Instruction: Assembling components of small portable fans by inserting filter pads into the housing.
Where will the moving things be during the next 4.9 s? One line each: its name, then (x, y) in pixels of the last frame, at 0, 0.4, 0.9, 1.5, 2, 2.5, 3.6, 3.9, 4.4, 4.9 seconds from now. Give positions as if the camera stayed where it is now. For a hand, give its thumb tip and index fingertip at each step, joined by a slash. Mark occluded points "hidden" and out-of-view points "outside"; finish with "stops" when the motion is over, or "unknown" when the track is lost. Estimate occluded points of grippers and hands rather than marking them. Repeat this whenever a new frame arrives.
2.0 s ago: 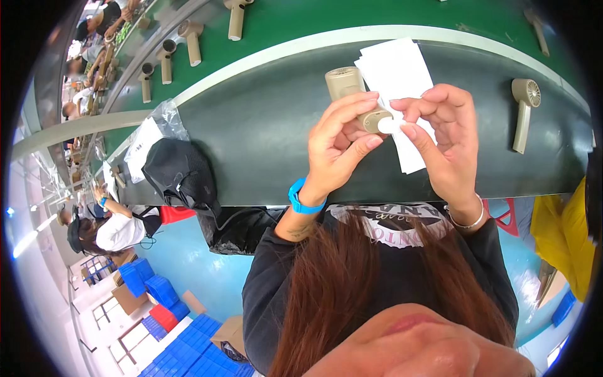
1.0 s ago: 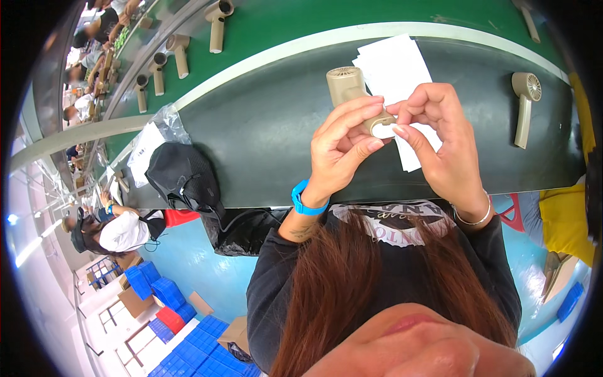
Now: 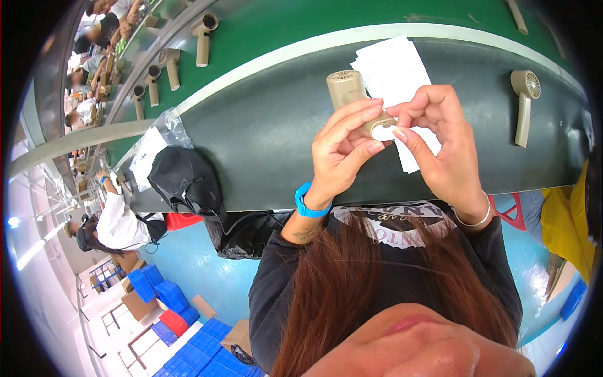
beige handheld fan: (357, 101) (366, 101) (375, 98) (371, 97) (299, 73) outside outside stops
small white oval pad: (383, 133) (383, 135) (386, 134) (391, 133) (378, 129) hidden outside stops
small white oval pad: hidden hidden hidden hidden hidden hidden hidden (445, 116) (457, 105) (472, 94)
left hand: (381, 144)/(378, 108) (383, 144)/(380, 110) (385, 143)/(384, 112) (387, 142)/(387, 113) (362, 125)/(364, 112) (218, 341)/(282, 356) (406, 96)/(416, 80) (407, 94)/(412, 83) outside (419, 67)/(414, 38)
right hand: (397, 130)/(411, 105) (399, 132)/(413, 107) (409, 134)/(417, 102) (412, 132)/(409, 100) (378, 97)/(353, 91) outside (425, 114)/(426, 108) (446, 117)/(448, 114) (464, 106)/(468, 104) (480, 97)/(480, 96)

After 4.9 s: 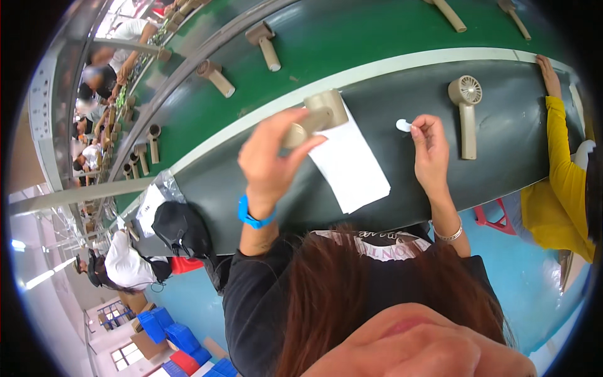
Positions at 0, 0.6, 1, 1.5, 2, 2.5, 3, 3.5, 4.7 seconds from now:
beige handheld fan: (315, 117) (290, 165) (307, 154) (319, 152) (326, 147) (332, 144) (338, 140) (342, 142) (282, 36)
small white oval pad: (403, 125) (351, 181) (344, 177) (355, 179) (357, 180) (362, 177) (365, 174) (371, 177) hidden
left hand: (320, 129)/(302, 108) (345, 172)/(341, 144) (351, 178)/(351, 151) (360, 191)/(360, 154) unknown
right hand: (411, 126)/(412, 124) (373, 177)/(374, 161) (368, 175)/(378, 151) (376, 177)/(389, 154) (379, 178)/(391, 155) (384, 176)/(395, 153) (386, 176)/(398, 154) (394, 175)/(398, 150) (381, 133)/(383, 127)

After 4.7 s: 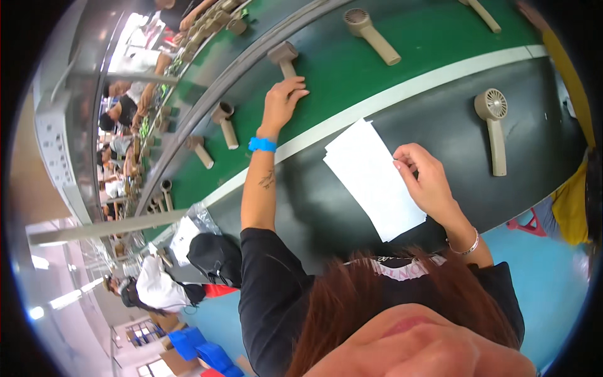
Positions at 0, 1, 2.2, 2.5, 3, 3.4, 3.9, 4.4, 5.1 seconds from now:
beige handheld fan: (285, 62) hidden (211, 142) stops
beige handheld fan: (370, 35) (325, 111) (357, 180) (353, 176) (361, 181) (363, 183) (361, 184) stops
small white oval pad: hidden hidden (401, 188) (389, 206) (387, 211) stops
left hand: (301, 89)/(298, 84) (303, 72)/(309, 62) (366, 185)/(362, 160) (367, 197)/(373, 182) (380, 212)/(379, 185) (382, 216)/(383, 188) (382, 216)/(383, 189) (382, 220)/(384, 191) (385, 214)/(384, 193)
right hand: (398, 162)/(400, 156) (403, 169)/(403, 164) (407, 190)/(410, 181) (398, 205)/(408, 175) (403, 207)/(411, 182) (402, 208)/(410, 187) (403, 208)/(410, 187) (405, 210)/(410, 189) (405, 210)/(405, 189)

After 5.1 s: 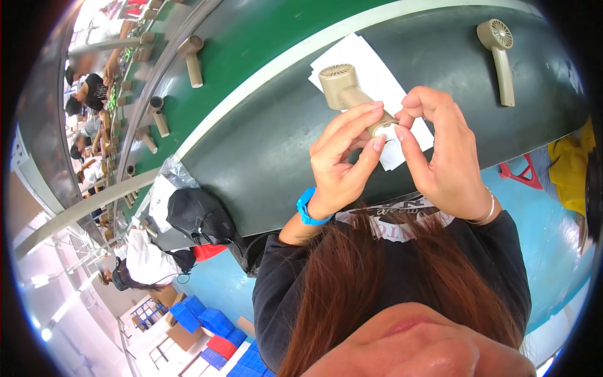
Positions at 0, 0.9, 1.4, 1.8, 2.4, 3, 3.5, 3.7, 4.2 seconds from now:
beige handheld fan: (351, 97) (309, 95) outside outside outside stops
beige handheld fan: outside outside outside outside (375, 7) (335, 52) (348, 52) (345, 50) (354, 70)
small white oval pad: (385, 133) (317, 119) outside hidden hidden hidden hidden (253, 20) (253, 20)
left hand: (380, 137)/(377, 109) (336, 125)/(318, 98) (290, 2)/outside (296, 3)/outside outside (351, 64)/(340, 27) (365, 69)/(358, 34) (357, 67)/(350, 31) (371, 95)/(368, 56)
right hand: (406, 130)/(406, 100) (381, 115)/(379, 99) (363, 109)/(362, 98) (358, 117)/(357, 108) (367, 101)/(364, 96) (400, 109)/(397, 99) (399, 104)/(398, 97) (400, 103)/(398, 97) (425, 87)/(428, 65)

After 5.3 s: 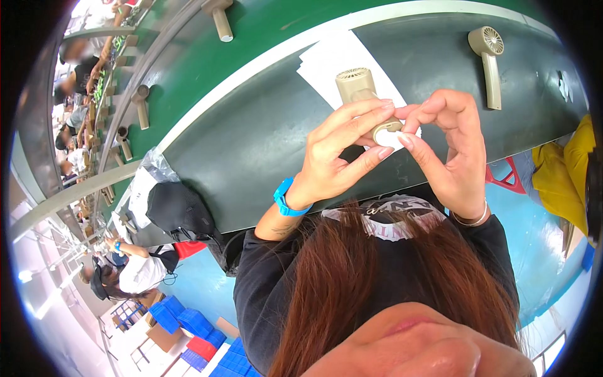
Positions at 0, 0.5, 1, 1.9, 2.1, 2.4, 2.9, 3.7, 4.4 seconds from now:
beige handheld fan: (364, 97) (365, 92) (375, 87) (360, 74) (322, 44) (320, 57) (309, 50) outside outside
beige handheld fan: hidden hidden hidden hidden hidden hidden hidden (402, 9) (340, 54)
small white oval pad: (388, 139) (396, 132) (413, 126) (371, 103) (337, 77) (315, 76) (294, 75) (249, 7) (249, 7)
left hand: (384, 149)/(390, 107) (388, 145)/(395, 105) (395, 143)/(405, 105) (374, 118)/(368, 85) (351, 94)/(337, 61) (347, 91)/(329, 66) (315, 81)/(306, 69) outside (345, 49)/(331, 25)
right hand: (405, 138)/(423, 105) (410, 133)/(427, 99) (420, 128)/(433, 95) (439, 69)/(458, 40) (395, 89)/(403, 66) (372, 95)/(376, 74) (367, 101)/(368, 85) (361, 84)/(363, 77) (389, 87)/(389, 78)

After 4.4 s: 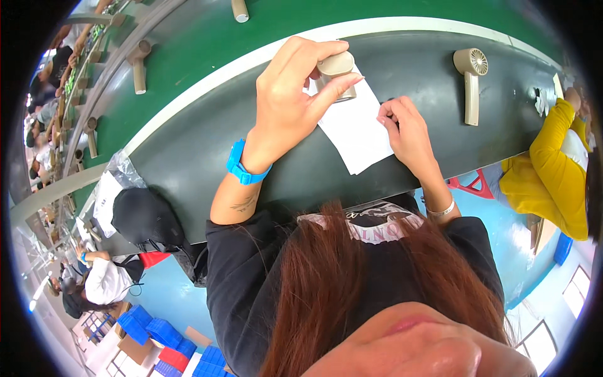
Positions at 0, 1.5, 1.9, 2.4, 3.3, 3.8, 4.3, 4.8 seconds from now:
beige handheld fan: (336, 75) (330, 86) (330, 85) (328, 85) (325, 84) (325, 86) (328, 85) (321, 81)
small white oval pad: hidden (365, 126) (361, 125) (361, 124) (355, 125) (352, 124) (355, 123) (352, 119)
left hand: (352, 77)/(343, 48) (354, 133)/(350, 93) (358, 141)/(359, 98) unknown
right hand: (383, 116)/(384, 108) (380, 123)/(397, 87) (377, 123)/(395, 92) (377, 119)/(390, 95) (371, 120)/(388, 95) (370, 120)/(385, 96) (373, 124)/(388, 96) (369, 117)/(376, 94)

